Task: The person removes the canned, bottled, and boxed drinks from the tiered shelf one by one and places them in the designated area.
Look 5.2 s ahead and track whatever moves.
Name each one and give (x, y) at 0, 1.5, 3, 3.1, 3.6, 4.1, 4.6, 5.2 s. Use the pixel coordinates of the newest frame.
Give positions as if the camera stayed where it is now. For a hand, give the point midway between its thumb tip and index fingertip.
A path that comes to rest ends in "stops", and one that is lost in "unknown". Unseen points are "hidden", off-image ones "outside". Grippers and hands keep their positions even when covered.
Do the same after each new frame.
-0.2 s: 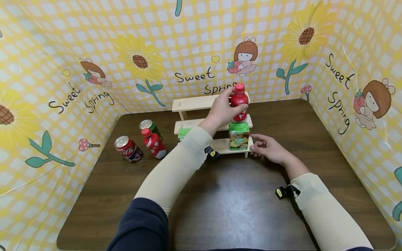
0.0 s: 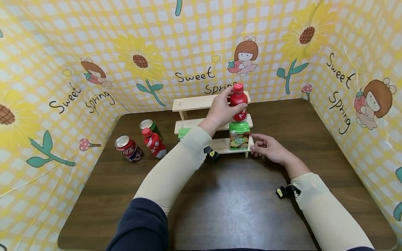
red plastic drink bottle: (239, 104) (179, 93) (114, 134) (115, 137) (119, 152) (122, 160) stops
left hand: (236, 96) (173, 85) (106, 123) (107, 128) (112, 144) (116, 152) stops

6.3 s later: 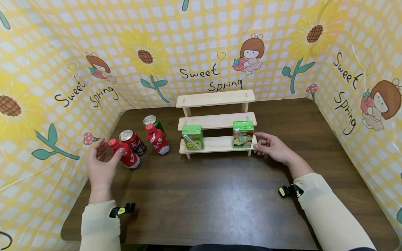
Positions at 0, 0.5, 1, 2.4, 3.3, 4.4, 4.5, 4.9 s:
green juice box with straw: (193, 137) (193, 137) (193, 137) (194, 137) (194, 138) (180, 143) (179, 144) (170, 149)
left hand: (109, 143) (120, 135) (154, 128) (191, 129) (192, 129) (177, 135) (176, 136) (167, 141)

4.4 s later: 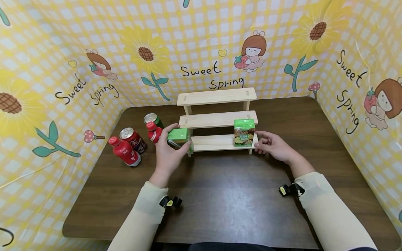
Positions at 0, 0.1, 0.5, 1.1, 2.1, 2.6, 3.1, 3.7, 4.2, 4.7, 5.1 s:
green juice box with straw: (181, 141) (179, 142) (170, 148) (157, 156) (153, 158) stops
left hand: (178, 133) (177, 134) (167, 139) (153, 148) (149, 150) (149, 150) (149, 150) (148, 148) (149, 140) (175, 135) (192, 133)

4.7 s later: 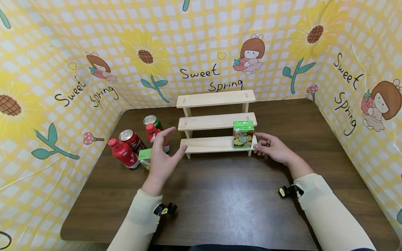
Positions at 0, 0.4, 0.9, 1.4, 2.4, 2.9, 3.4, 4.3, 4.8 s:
green and brown drink carton: (243, 135) (243, 135) (243, 135) (243, 135) (243, 135) (243, 135) (239, 136) (213, 136) (202, 140)
left hand: (175, 137) (192, 135) (208, 132) (224, 128) (237, 127) (237, 128) (233, 128) (208, 130) (196, 133)

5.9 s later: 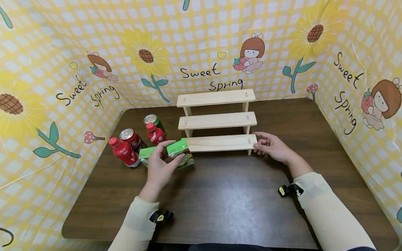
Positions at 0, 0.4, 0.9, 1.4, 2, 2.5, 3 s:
green and brown drink carton: (180, 154) (171, 162) (159, 167) (150, 172) (137, 174) stops
left hand: (173, 148) (164, 155) (152, 160) (141, 164) (128, 168) stops

